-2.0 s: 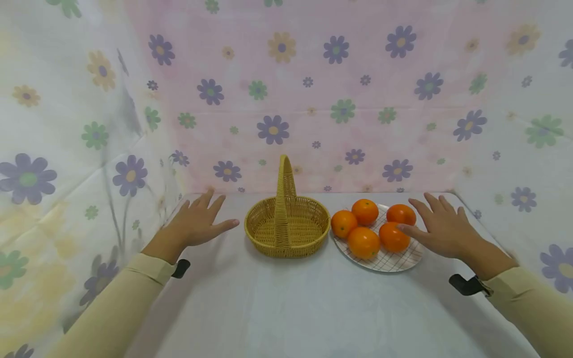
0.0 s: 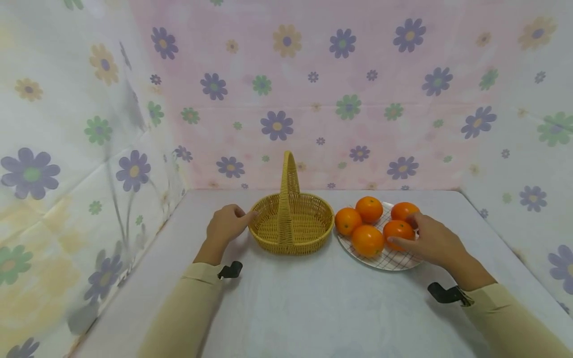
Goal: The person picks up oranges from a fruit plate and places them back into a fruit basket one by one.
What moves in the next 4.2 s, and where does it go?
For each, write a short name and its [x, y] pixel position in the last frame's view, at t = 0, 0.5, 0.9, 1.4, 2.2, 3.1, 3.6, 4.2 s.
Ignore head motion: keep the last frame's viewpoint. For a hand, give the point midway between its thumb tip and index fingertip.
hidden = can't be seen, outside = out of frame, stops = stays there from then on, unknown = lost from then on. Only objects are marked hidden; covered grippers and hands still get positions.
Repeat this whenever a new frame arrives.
orange: [398, 234] [398, 234] [399, 234] [399, 233] [391, 219] [344, 203] [325, 208] [315, 217]
right hand: [392, 233] [392, 233] [393, 232] [391, 233] [384, 217] [337, 202] [319, 207] [307, 215]

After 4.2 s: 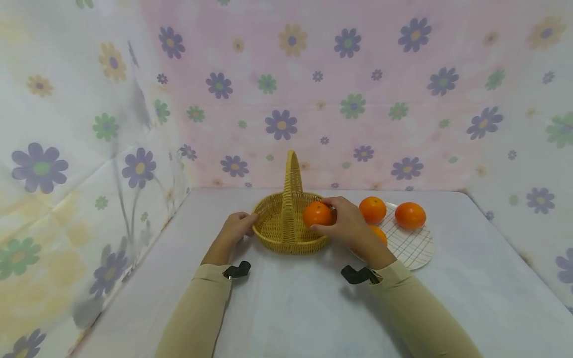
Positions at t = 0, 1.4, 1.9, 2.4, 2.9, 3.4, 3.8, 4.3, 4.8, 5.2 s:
orange: [318, 216] [304, 227] [303, 229] [278, 230] stops
right hand: [310, 214] [299, 229] [299, 230] [297, 235] [297, 235] [298, 233] [305, 223] [321, 210] [340, 199] [353, 193]

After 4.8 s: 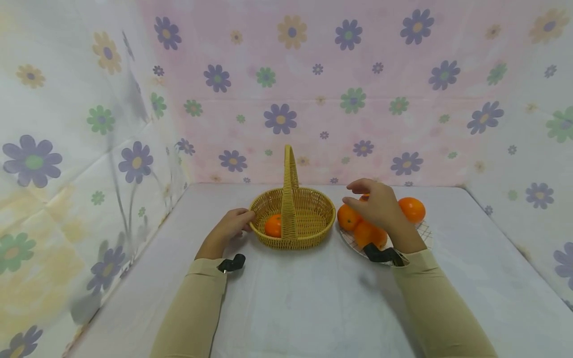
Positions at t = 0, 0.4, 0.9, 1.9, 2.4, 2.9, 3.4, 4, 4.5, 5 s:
orange: [370, 203] [370, 203] [370, 203] [370, 203] [372, 204] [373, 204] [373, 201] [373, 194] [371, 191] [368, 187]
right hand: [340, 194] [353, 188] [364, 186] [368, 196] [367, 200] [368, 201] [368, 198] [369, 191] [368, 187] [364, 183]

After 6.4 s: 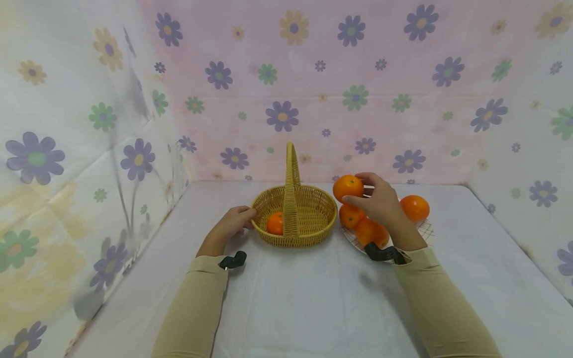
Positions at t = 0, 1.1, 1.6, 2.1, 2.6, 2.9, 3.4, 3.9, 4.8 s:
orange: [348, 189] [332, 198] [327, 203] [322, 207] [316, 214] [314, 216] [311, 219] [309, 220] [305, 221]
right hand: [344, 186] [326, 195] [320, 200] [316, 207] [310, 215] [309, 217] [306, 220] [304, 221] [301, 223]

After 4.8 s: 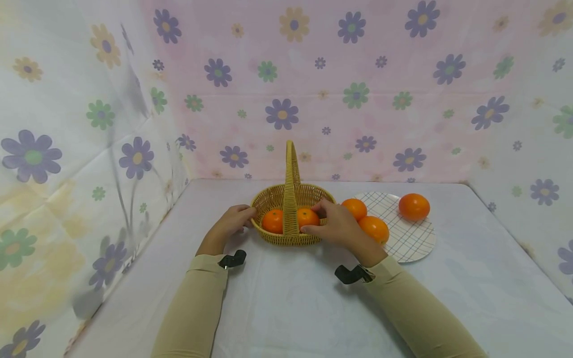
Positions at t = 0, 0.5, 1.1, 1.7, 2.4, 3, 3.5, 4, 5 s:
right hand: [301, 222] [301, 222] [301, 222] [301, 222] [302, 217] [305, 214] [311, 208] [322, 198] [354, 187]

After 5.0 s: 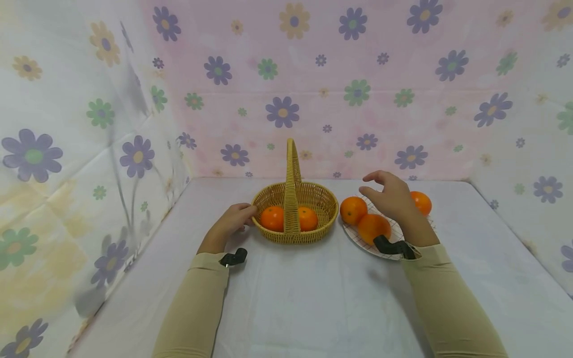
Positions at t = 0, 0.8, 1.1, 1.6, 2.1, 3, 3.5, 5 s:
orange: [354, 211] [354, 211] [354, 211] [354, 209] [354, 209] [356, 196] [352, 194] [329, 199]
right hand: [355, 185] [342, 201] [340, 205] [344, 209] [346, 207] [347, 195] [344, 192] [321, 198]

